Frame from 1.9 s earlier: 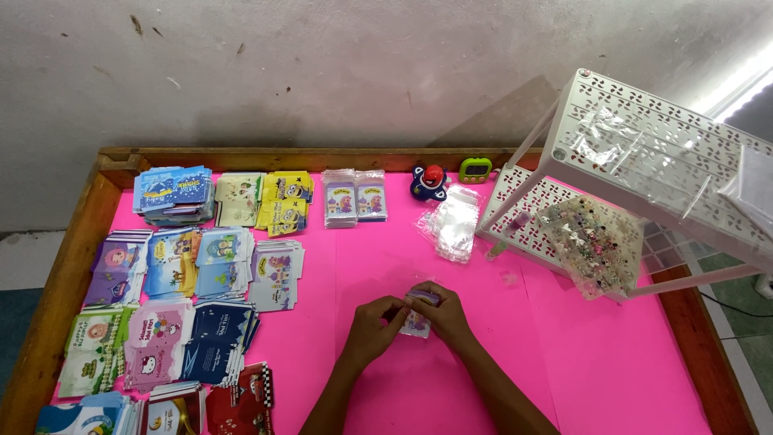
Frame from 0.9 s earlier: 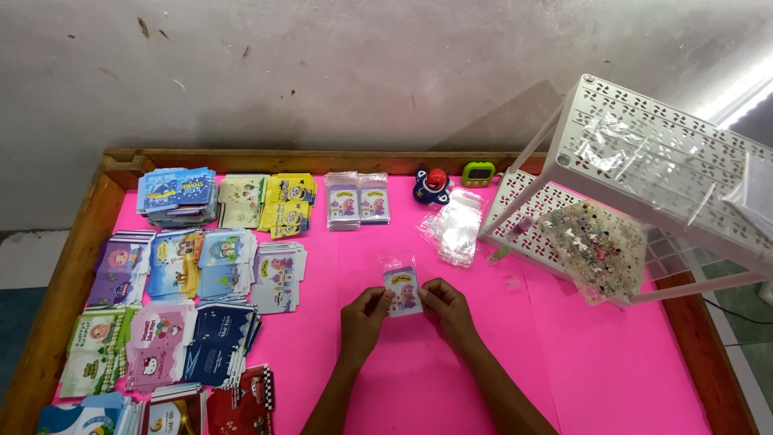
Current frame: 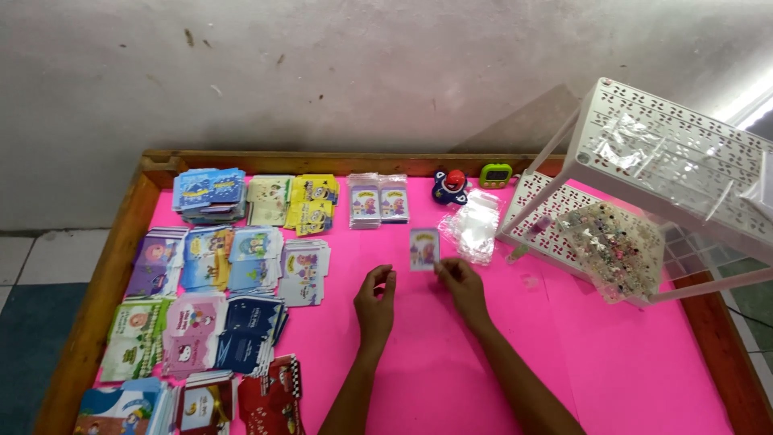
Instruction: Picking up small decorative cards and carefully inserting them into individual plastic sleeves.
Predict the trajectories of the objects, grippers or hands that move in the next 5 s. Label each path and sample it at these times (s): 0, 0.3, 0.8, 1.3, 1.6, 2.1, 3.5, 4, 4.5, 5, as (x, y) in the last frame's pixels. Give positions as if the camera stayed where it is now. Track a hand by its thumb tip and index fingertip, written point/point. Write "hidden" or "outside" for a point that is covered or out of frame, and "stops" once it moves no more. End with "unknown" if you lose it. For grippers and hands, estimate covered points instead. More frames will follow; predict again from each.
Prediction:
purple cartoon card in clear sleeve: (424, 249) (405, 201) (397, 202) stops
bunch of white-backed die-cut cards: (302, 273) (302, 273) (302, 273) (302, 273) (302, 273) (315, 270) (464, 302) (453, 320) (444, 313) (441, 312)
left hand: (394, 275)/(392, 269) (396, 273)/(396, 265) (393, 272)/(395, 264) (391, 272)/(393, 265) (390, 270)/(389, 263) (339, 269)/(319, 260) (427, 286)/(425, 289) (441, 302)/(438, 304) (435, 301)/(434, 302) (431, 301)/(430, 300)
right hand: (436, 268)/(438, 269) (419, 216)/(423, 213) (409, 212)/(416, 208) (412, 214)/(419, 208) (421, 238)/(431, 226) (428, 304)/(431, 288) (493, 273)/(478, 270) (453, 299)/(450, 287) (440, 302)/(443, 285) (441, 303)/(441, 283)

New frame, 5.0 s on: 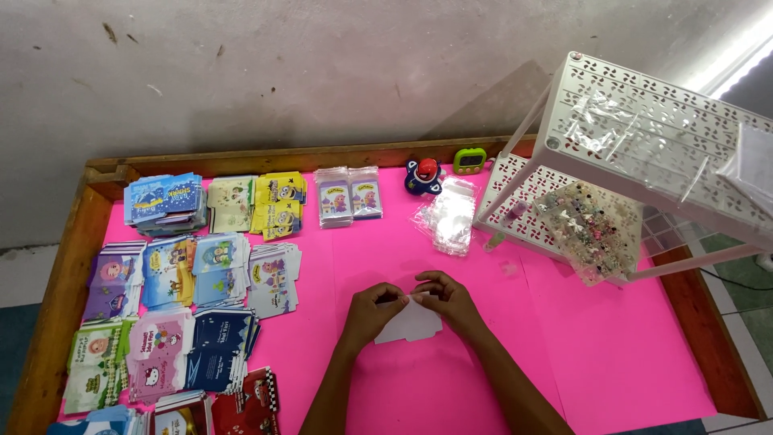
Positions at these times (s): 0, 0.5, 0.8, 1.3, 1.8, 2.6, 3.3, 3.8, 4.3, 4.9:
bunch of white-backed die-cut cards: (407, 319) (412, 300) (405, 285) (409, 295) stops
small glue stick: (495, 240) (495, 240) (495, 240) (502, 238) (440, 272) (428, 283) (424, 307) (414, 319) (429, 284) (427, 286)
left hand: (404, 300)/(404, 299) (396, 288)/(394, 287) (383, 277)/(371, 259) (389, 284)/(396, 274) (392, 288)/(395, 275) stops
right hand: (415, 302)/(416, 279) (429, 282)/(432, 269) (430, 280)/(434, 271) (484, 245)/(514, 236) (434, 276)/(443, 266) (422, 285)/(423, 276) (419, 313)/(416, 301) (410, 326)/(404, 316) (430, 289)/(427, 273) (426, 289)/(423, 274)

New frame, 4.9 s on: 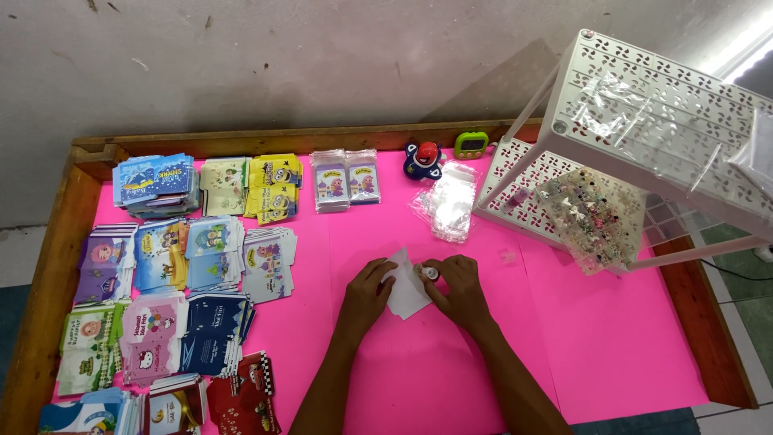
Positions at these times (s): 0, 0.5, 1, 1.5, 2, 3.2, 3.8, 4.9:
small glue stick: (426, 273) (415, 305) (428, 295) (419, 301) (428, 270) (422, 300) (430, 287) (506, 219)
right hand: (425, 276)/(423, 262) (409, 308)/(406, 300) (426, 296)/(424, 289) (414, 306)/(411, 296) (428, 275)/(425, 261) (416, 305)/(415, 296) (424, 290)/(423, 280) (494, 237)/(522, 218)

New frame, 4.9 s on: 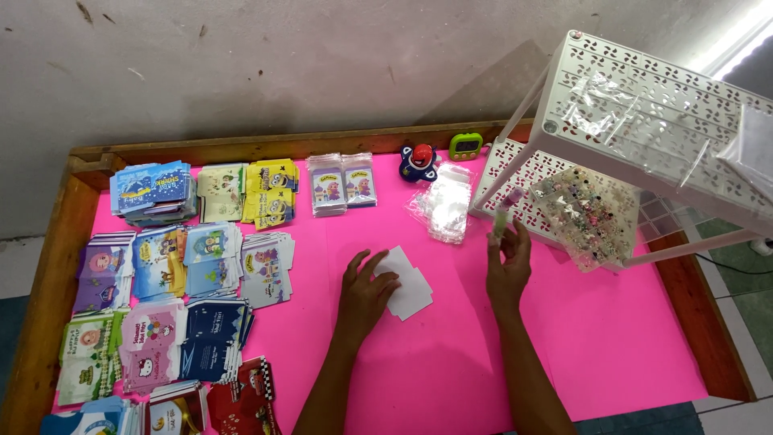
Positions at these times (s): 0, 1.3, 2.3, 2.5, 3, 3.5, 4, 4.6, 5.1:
left hand: (399, 282)/(397, 276) (393, 308)/(390, 305) (393, 312)/(393, 304) (389, 313)/(394, 304) stops
right hand: (489, 240)/(516, 221) (408, 303)/(415, 289) (415, 305)/(422, 296) (420, 302)/(425, 296) (398, 311)/(407, 316) (402, 310)/(413, 314) (432, 301)/(441, 306) (399, 312)/(410, 316) (434, 301)/(444, 306)

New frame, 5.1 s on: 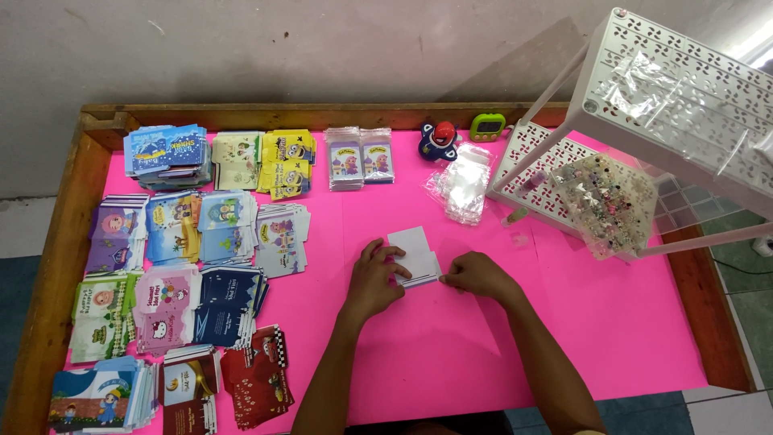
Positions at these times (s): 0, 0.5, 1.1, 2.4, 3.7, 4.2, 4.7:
bunch of white-backed die-cut cards: (413, 256) (413, 255) (412, 256) (420, 278) stops
left hand: (399, 291)/(407, 281) (395, 287)/(409, 280) (402, 285)/(408, 281) (427, 272)/(418, 249) (419, 265)/(424, 253) (417, 265)/(426, 258) (417, 266)/(426, 259)
right hand: (447, 281)/(456, 287) (433, 286)/(441, 294) (431, 285)/(442, 291) (432, 276)/(432, 248) (436, 271)/(433, 258) (437, 269)/(433, 262) (430, 263)/(434, 259)

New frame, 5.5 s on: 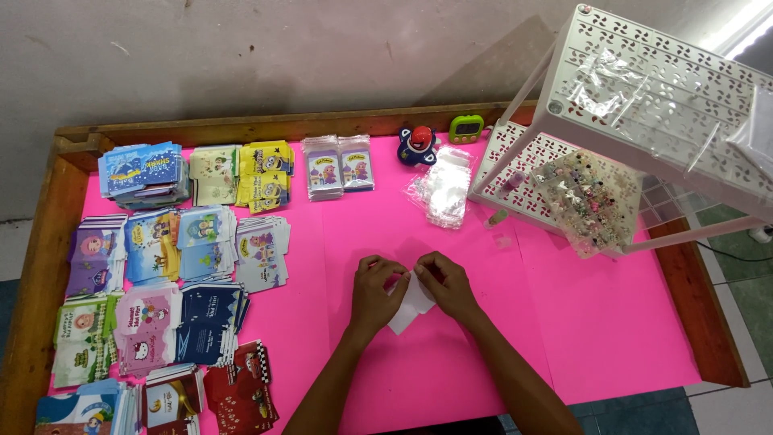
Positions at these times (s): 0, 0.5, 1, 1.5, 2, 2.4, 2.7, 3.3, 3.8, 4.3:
bunch of white-backed die-cut cards: (408, 301) (416, 299) (416, 306) (411, 316) (426, 293) (415, 303) (412, 314) (411, 310) (416, 308) (415, 301)
right hand: (418, 269)/(415, 271) (428, 263)/(425, 268) (422, 270)/(420, 274) (414, 277)/(413, 282) (439, 256)/(435, 263) (423, 267)/(420, 273) (416, 273)/(414, 280) (417, 271)/(413, 278) (421, 270)/(419, 276) (424, 266)/(423, 272)

